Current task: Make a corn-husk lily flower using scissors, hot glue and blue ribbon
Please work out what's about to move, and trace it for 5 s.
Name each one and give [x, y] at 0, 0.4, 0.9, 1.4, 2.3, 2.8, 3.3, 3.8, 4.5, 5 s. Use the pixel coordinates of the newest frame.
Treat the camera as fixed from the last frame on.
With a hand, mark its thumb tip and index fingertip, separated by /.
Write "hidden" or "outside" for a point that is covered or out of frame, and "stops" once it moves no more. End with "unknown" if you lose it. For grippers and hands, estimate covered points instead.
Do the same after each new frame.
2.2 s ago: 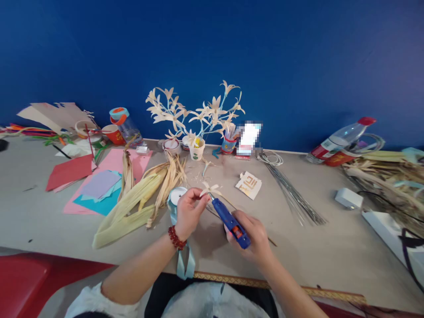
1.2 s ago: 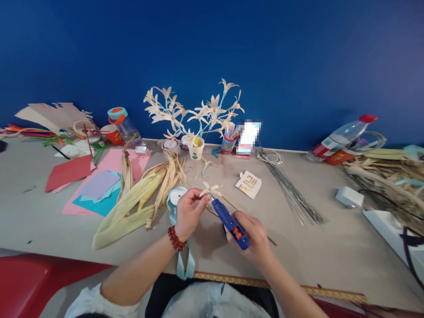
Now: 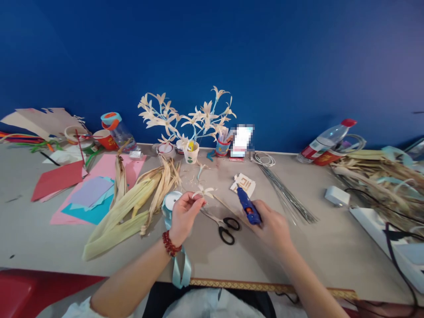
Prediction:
blue hot glue gun: [248, 206] [255, 209] stops
left hand: [202, 198]/[199, 200] [202, 199]/[197, 202] [203, 205]/[199, 208] [203, 201]/[200, 204] [204, 203]/[202, 207] stops
right hand: [247, 214]/[248, 208] [259, 214]/[256, 206] [216, 208]/[214, 207] [229, 204]/[229, 207] [214, 200]/[213, 204] [214, 200]/[212, 202] [212, 201]/[211, 197] [215, 199]/[212, 199] [214, 199]/[210, 199] [213, 201]/[211, 191]

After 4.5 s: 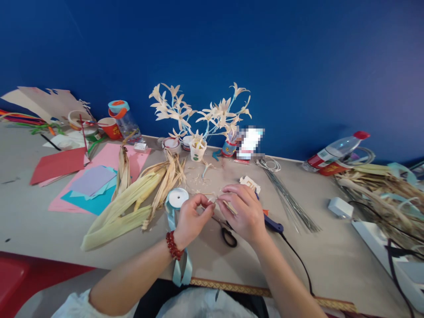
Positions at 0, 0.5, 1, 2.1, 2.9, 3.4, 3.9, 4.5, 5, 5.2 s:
corn-husk lily flower: [216, 200] [217, 200] [217, 200] [220, 208] [226, 212] stops
left hand: [213, 204]/[210, 210] [213, 205]/[211, 210] [214, 206]/[210, 211] [214, 210]/[216, 210] [217, 215]/[220, 214] stops
right hand: [223, 201]/[219, 200] [222, 202]/[221, 193] [223, 202]/[223, 193] [223, 214]/[227, 211] [228, 214]/[227, 212] [228, 214]/[227, 213] [228, 214]/[228, 215] [228, 213]/[226, 212] stops

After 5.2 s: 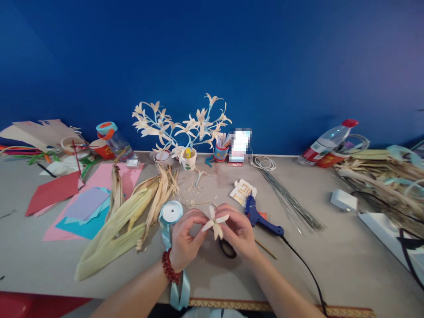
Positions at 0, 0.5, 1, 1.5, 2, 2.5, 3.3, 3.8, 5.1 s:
blue hot glue gun: [257, 217] [257, 217] [257, 217] [257, 217] [257, 217] [257, 217] [254, 213] [267, 201] [232, 226]
corn-husk lily flower: [215, 222] [216, 224] [213, 218] [210, 211] [212, 214] [203, 203] [207, 204] [208, 203] [203, 198]
left hand: [208, 227]/[209, 226] [209, 228]/[210, 228] [207, 223]/[208, 226] [205, 217]/[206, 219] [207, 219]/[208, 221] [201, 210]/[199, 211] [205, 213]/[203, 213] [204, 212]/[203, 211] [201, 210]/[200, 212]
right hand: [218, 223]/[214, 223] [220, 224]/[216, 225] [224, 215]/[219, 213] [212, 217]/[213, 215] [215, 221]/[214, 216] [233, 209]/[229, 211] [267, 228]/[256, 210] [271, 207]/[263, 205] [228, 234]/[231, 235]

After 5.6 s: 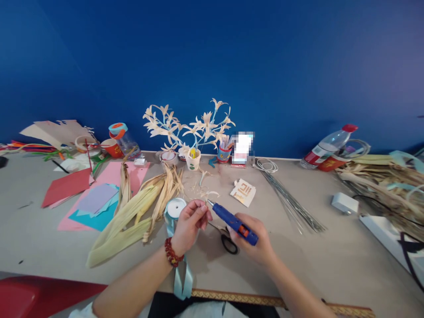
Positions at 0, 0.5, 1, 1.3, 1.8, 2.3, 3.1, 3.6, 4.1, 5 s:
blue hot glue gun: [235, 223] [235, 225] [234, 226] [236, 225] [236, 226] [235, 228] [242, 224] [253, 210] [247, 205] [259, 214]
corn-husk lily flower: [209, 196] [209, 196] [209, 196] [209, 196] [209, 197] [210, 197] [208, 198] [216, 204] [191, 184] [143, 174]
left hand: [206, 206]/[205, 209] [207, 206]/[206, 209] [207, 206]/[206, 210] [207, 206]/[206, 210] [207, 207]/[206, 211] [208, 207]/[207, 211] [208, 207]/[207, 211] [212, 213]/[210, 215] [191, 195]/[189, 197] [146, 191]/[144, 192]
right hand: [231, 229]/[236, 232] [231, 230]/[236, 234] [231, 231]/[237, 236] [232, 230]/[237, 234] [232, 231]/[239, 237] [231, 232]/[238, 238] [237, 229]/[239, 230] [261, 220]/[258, 214] [243, 218]/[241, 219] [181, 259]/[176, 257]

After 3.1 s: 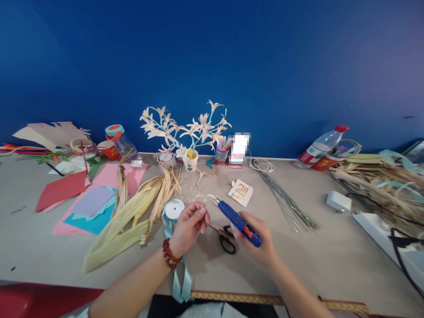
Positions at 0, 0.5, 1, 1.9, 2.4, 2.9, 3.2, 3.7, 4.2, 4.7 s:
blue hot glue gun: [239, 223] [251, 210] [244, 205] [259, 215] stops
corn-husk lily flower: [206, 199] [213, 205] [188, 185] [140, 175] [150, 186] [215, 186] [224, 190] [227, 199] [223, 193] [222, 195]
light blue satin ribbon: [181, 276] [181, 276] [181, 276] [177, 273] [181, 262] [208, 264] [210, 251] [210, 252] [225, 251] [216, 254]
left hand: [205, 208]/[204, 211] [210, 214]/[208, 216] [188, 196]/[187, 198] [143, 193]/[141, 193] [157, 198]/[155, 199] [216, 199]/[213, 202] [223, 201]/[219, 204] [223, 206]/[220, 209] [222, 208]/[217, 206] [222, 205]/[218, 206]
right hand: [235, 229]/[237, 230] [258, 220]/[255, 214] [241, 218]/[239, 219] [179, 261]/[174, 259] [187, 239]/[189, 241] [229, 211]/[230, 211] [230, 213]/[231, 220] [231, 211]/[231, 211] [228, 215]/[223, 211] [222, 219]/[228, 212]

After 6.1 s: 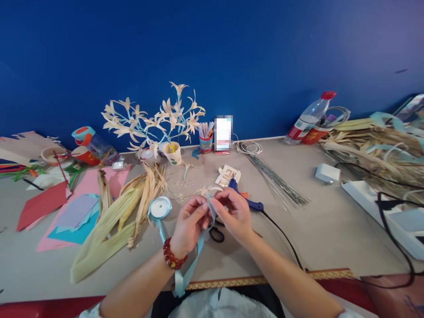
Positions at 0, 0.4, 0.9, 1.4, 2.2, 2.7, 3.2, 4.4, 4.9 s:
left hand: [208, 204]/[206, 208] [209, 205]/[206, 208] [209, 206]/[207, 210] [210, 207]/[207, 210] [209, 206]/[207, 209] [210, 207]/[207, 206] [210, 206]/[208, 207] [211, 210]/[210, 211] [213, 212]/[212, 213]

